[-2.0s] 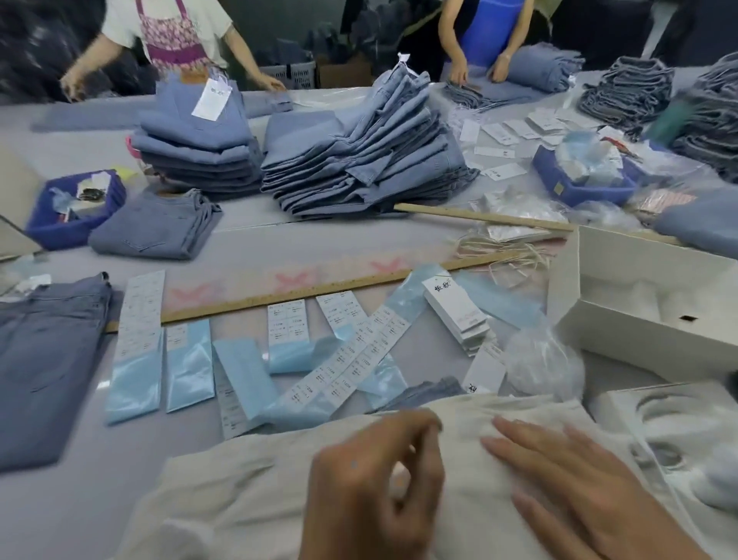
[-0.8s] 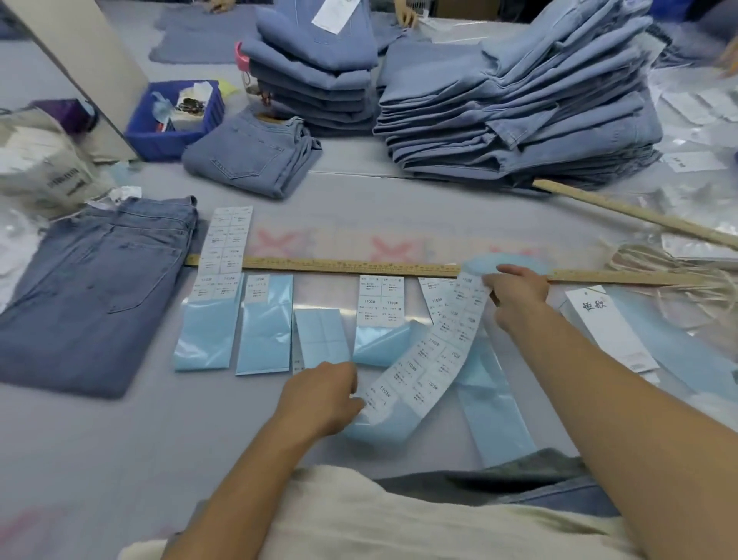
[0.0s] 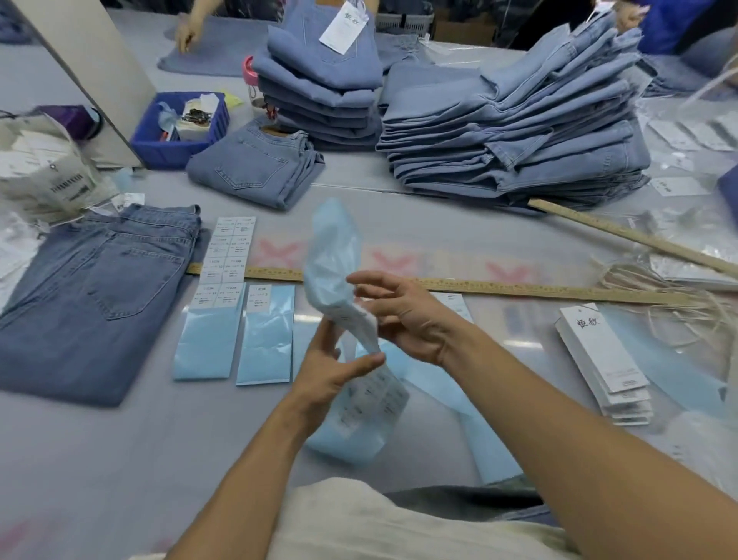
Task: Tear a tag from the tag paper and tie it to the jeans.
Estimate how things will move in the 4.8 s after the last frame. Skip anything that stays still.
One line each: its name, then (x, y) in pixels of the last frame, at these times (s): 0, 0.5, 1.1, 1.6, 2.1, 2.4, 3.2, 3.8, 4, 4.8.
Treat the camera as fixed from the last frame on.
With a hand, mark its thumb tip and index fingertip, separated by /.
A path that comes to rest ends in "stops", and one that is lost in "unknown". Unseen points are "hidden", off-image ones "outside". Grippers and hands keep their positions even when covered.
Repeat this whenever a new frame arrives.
long blue strip of white labels: (360, 346) (259, 393) (260, 361) stops
small white printed sticker: hidden hidden hidden hidden (392, 333) (392, 333) (564, 273) (711, 353) (714, 359) (719, 395)
left hand: (387, 357)/(363, 310) (246, 344)/(225, 324) (383, 343)/(381, 310) (391, 352)/(376, 308) (388, 358)/(376, 321) (389, 356)/(375, 319) (446, 302)/(439, 315) (689, 365)/(714, 381) (685, 373)/(701, 380) (686, 401)/(701, 401)
right hand: (354, 312)/(344, 286) (424, 348)/(427, 321) (410, 337)/(397, 334) (396, 340)/(394, 337) (394, 347)/(390, 326) (395, 343)/(389, 331) (584, 272)/(582, 270) (719, 394)/(719, 378) outside outside

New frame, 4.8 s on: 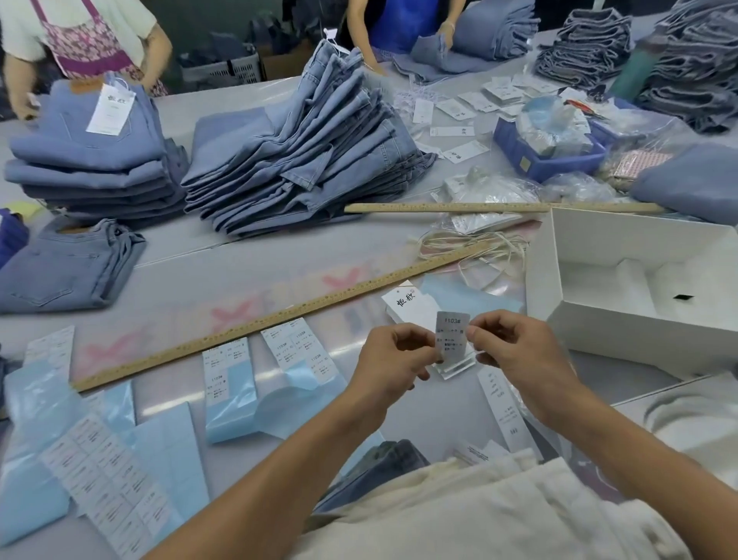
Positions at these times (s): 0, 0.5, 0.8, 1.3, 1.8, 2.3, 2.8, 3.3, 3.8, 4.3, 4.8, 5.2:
small white printed sticker: (451, 335) (572, 348) (621, 389) (653, 414) outside hidden hidden outside hidden outside outside outside
white hang tag with black characters: (506, 409) (506, 409) (517, 431) (476, 402) (380, 333) outside outside outside outside outside outside outside
thin white tag string: hidden (621, 484) (621, 484) (621, 484) hidden hidden hidden hidden hidden (642, 503) (640, 514) (716, 545)
left hand: (434, 349)/(442, 345) (472, 353)/(464, 342) (498, 404)/(514, 385) (469, 380)/(477, 386) (374, 280)/(432, 320) outside unknown
right hand: (466, 329)/(466, 334) (590, 352)/(585, 355) (638, 393)/(637, 396) (674, 422)/(679, 427) outside unknown

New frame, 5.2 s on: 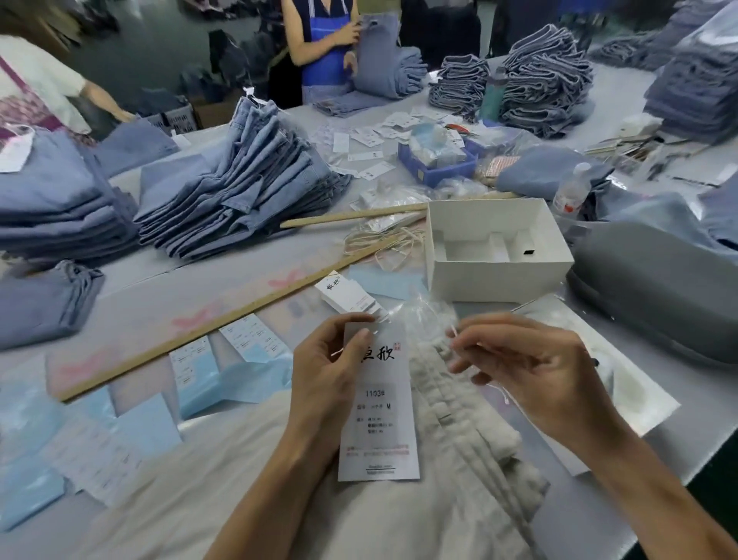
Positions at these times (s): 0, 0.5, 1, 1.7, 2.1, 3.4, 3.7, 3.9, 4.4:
small white printed sticker: (377, 416) (374, 437) (383, 433) hidden hidden hidden hidden hidden hidden
white hang tag with black characters: (377, 402) (376, 419) (384, 423) (399, 478) (368, 457) (607, 447) (682, 475) hidden hidden
thin white tag string: (444, 329) (378, 317) (374, 327) (390, 365) (403, 359) (610, 342) (695, 328) (570, 389) (526, 417)
left hand: (368, 331)/(378, 321) (348, 327)/(362, 306) (342, 338)/(368, 310) (390, 348)/(389, 312) (390, 321)/(404, 297) (572, 298)/(610, 269) (545, 426)/(506, 413) (518, 464)/(481, 432) (522, 429)/(501, 422)
right hand: (468, 351)/(454, 347) (408, 331)/(394, 310) (380, 340)/(396, 327) (390, 367)/(416, 344) (438, 320)/(441, 306) (590, 333)/(585, 329) (711, 331)/(680, 328) (599, 392)/(573, 394) (550, 439)/(534, 418)

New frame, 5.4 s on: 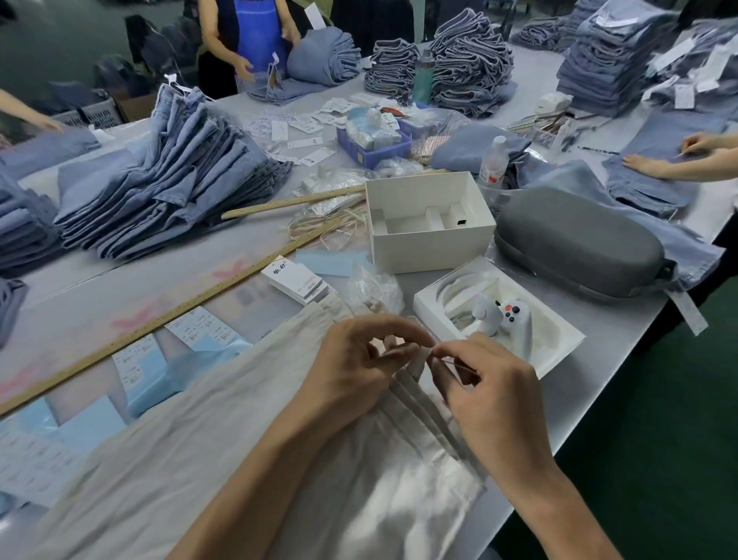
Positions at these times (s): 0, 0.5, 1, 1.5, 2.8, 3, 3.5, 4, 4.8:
white hang tag with black characters: hidden hidden hidden hidden (412, 374) (421, 389) (447, 388) (446, 409) (450, 393)
thin white tag string: (429, 351) (422, 351) (425, 356) (419, 345) (407, 327) (399, 351) (392, 364) (402, 367) (434, 360)
left hand: (418, 345)/(433, 341) (427, 354)/(421, 346) (421, 364)/(428, 344) (413, 339)/(395, 330) (383, 304)/(356, 293) (393, 316)/(369, 311) (382, 314)/(361, 307) (392, 328)/(394, 312) (434, 359)/(427, 334)
right hand: (431, 362)/(429, 360) (422, 358)/(424, 350) (428, 364)/(425, 360) (431, 359)/(431, 346) (424, 365)/(416, 344) (413, 365)/(409, 359) (432, 374)/(429, 372) (435, 396)/(439, 403) (442, 374)/(440, 355)

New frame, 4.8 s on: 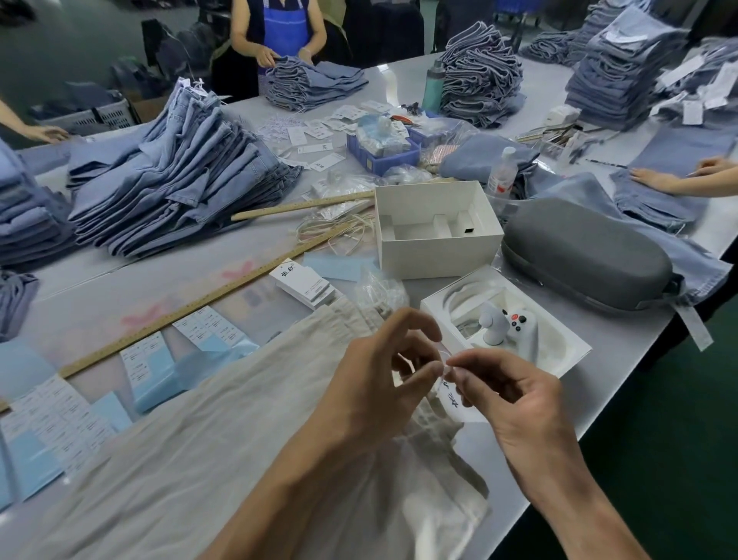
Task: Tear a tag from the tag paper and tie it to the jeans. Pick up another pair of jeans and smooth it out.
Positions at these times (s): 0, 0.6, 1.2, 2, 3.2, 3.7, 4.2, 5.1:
folded blue jeans: hidden hidden outside hidden hidden hidden (251, 512) (237, 541)
left hand: (445, 364)/(439, 338) (452, 375)/(443, 351) (304, 360)/(315, 357) unknown
right hand: (453, 379)/(451, 360) (457, 387)/(454, 371) (371, 330)/(351, 313) unknown

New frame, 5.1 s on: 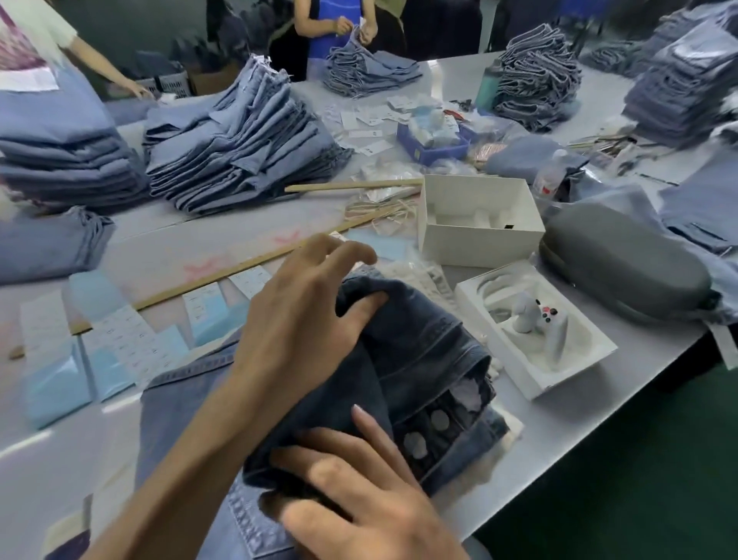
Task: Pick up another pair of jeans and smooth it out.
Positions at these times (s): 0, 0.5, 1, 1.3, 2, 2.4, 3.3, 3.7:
folded blue jeans: (323, 416) (318, 419) (303, 431) (297, 423) (284, 419) (289, 410) stops
left hand: (382, 293)/(375, 260) (371, 288)/(358, 286) (426, 356)/(416, 276) (344, 358)/(350, 332) (354, 366)/(399, 348) (360, 369)/(397, 338) (398, 359)/(431, 345) (406, 369)/(441, 354)
right hand: (295, 497)/(253, 476) (422, 402)/(430, 351) (422, 369)/(420, 322) (399, 391)/(412, 347) (397, 357)/(404, 348) (443, 361)/(431, 358) (464, 366)/(446, 358) (456, 358)/(451, 363)

